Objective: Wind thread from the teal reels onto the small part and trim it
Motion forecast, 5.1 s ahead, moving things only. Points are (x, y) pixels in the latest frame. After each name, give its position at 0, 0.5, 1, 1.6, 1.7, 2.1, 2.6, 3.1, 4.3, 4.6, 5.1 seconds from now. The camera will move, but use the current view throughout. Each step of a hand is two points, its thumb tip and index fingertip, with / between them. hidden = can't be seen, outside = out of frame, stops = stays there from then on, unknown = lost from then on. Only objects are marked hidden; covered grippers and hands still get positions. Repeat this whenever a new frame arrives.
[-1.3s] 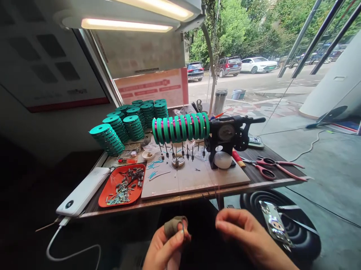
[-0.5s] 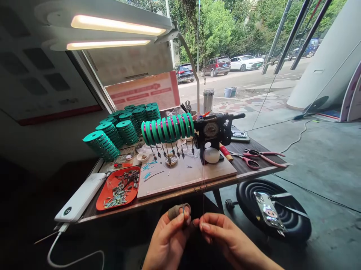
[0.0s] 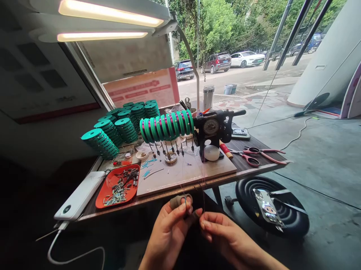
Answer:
small metal hook-like part: (186, 202) (186, 200) (188, 200) (191, 199) (191, 199) (193, 201) (198, 212) (186, 213) (181, 199) (179, 198) (189, 206)
thin red thread: (204, 187) (204, 187) (205, 187) (205, 187) (205, 187) (205, 187) (200, 187) (197, 187) (193, 169) (192, 168) (196, 174)
left hand: (188, 206)/(188, 204) (188, 204)/(189, 203) (190, 203)/(191, 203) (192, 201)/(192, 199) (193, 201)/(193, 199) (194, 203)/(195, 202) (198, 212)/(196, 210) (188, 213)/(186, 211) (181, 202)/(183, 200) (180, 201)/(181, 199) (191, 207)/(192, 209)
right hand: (203, 225)/(207, 233) (205, 227)/(208, 234) (203, 227)/(206, 235) (202, 228)/(208, 237) (202, 228)/(209, 237) (203, 229)/(208, 237) (193, 224)/(196, 231) (193, 216)/(194, 219) (186, 194)/(184, 193) (185, 195)/(185, 193) (194, 203)/(187, 199)

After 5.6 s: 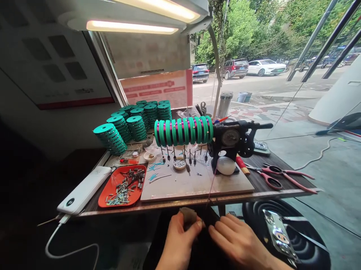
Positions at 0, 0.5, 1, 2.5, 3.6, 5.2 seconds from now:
small metal hook-like part: (203, 224) hidden hidden (214, 227) hidden hidden
thin red thread: (210, 192) (210, 177) (212, 172) (214, 194) (214, 173) (222, 176)
left hand: (204, 221)/(199, 224) (196, 214)/(195, 224) (188, 218)/(194, 205) (214, 226)/(211, 228) (192, 216)/(200, 208) (228, 223)/(222, 238)
right hand: (217, 233)/(210, 240) (188, 214)/(185, 220) (185, 198)/(185, 202) (224, 247)/(220, 255) (178, 191)/(180, 195) (248, 212)/(251, 221)

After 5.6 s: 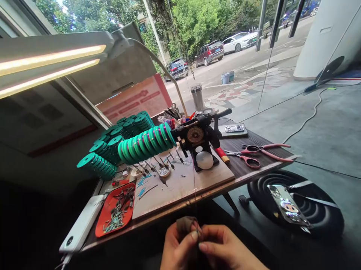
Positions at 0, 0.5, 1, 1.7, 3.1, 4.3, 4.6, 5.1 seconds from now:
small metal hook-like part: (198, 232) (192, 234) (185, 234) (174, 235) hidden hidden (166, 231) (166, 232)
thin red thread: (195, 194) (194, 197) (182, 177) (180, 200) (177, 201) (175, 187) (171, 203) (173, 199)
left hand: (198, 232)/(197, 234) (196, 234)/(194, 238) (167, 234)/(167, 227) (174, 236)/(170, 237) (173, 234)/(176, 235) (166, 240)/(171, 233) (167, 235)/(166, 232) (166, 236)/(171, 229)
right hand: (200, 248)/(197, 246) (209, 250)/(215, 261) (147, 226)/(147, 229) (179, 250)/(177, 249) (167, 266)/outside (139, 227)/(145, 232) (166, 246)/(164, 246) (155, 247)/(160, 256)

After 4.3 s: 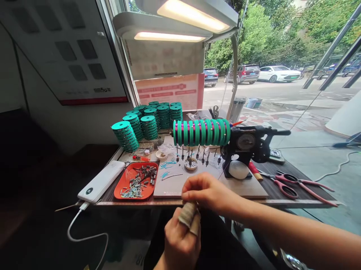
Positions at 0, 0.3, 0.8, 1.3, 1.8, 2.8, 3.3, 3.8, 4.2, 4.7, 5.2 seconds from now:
thin red thread: (221, 174) (214, 186) (216, 183) (213, 187) (212, 186) (213, 187) (215, 189) (221, 175) (214, 185) (217, 187) (217, 188)
left hand: (194, 219)/(203, 213) (202, 213)/(199, 211) (196, 215)/(203, 210) (201, 213)/(198, 209) (197, 213)/(203, 214) (200, 214)/(196, 210) (203, 217)/(201, 219) (195, 217)/(202, 212) (200, 211)/(202, 221) (200, 218)/(205, 213) (204, 212)/(203, 213)
right hand: (181, 195)/(185, 201) (212, 220)/(203, 221) (200, 218)/(200, 228) (212, 224)/(201, 222) (200, 228)/(202, 239) (211, 233)/(199, 226) (204, 239)/(211, 249) (171, 198)/(174, 200) (218, 208)/(216, 208) (204, 218)/(199, 221) (219, 233)/(210, 218)

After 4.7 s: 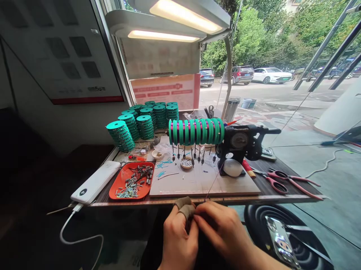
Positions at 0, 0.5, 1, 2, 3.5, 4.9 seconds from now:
small metal hook-like part: (197, 210) (199, 211) (204, 216) (200, 213) (212, 224) hidden
thin red thread: (212, 185) (211, 186) (213, 190) (212, 185) (223, 186) (221, 187)
left hand: (195, 216)/(200, 212) (199, 210)/(199, 211) (204, 215)/(204, 217) (201, 215)/(197, 213) (211, 229)/(208, 222) (220, 230)/(209, 229)
right hand: (199, 216)/(195, 220) (214, 230)/(204, 216) (216, 232)/(208, 241) (214, 237)/(203, 234) (222, 210)/(215, 214) (215, 232)/(205, 230)

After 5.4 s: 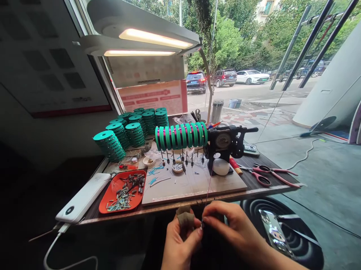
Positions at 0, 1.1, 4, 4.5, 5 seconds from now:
right hand: (204, 218)/(204, 225) (203, 215)/(202, 218) unknown

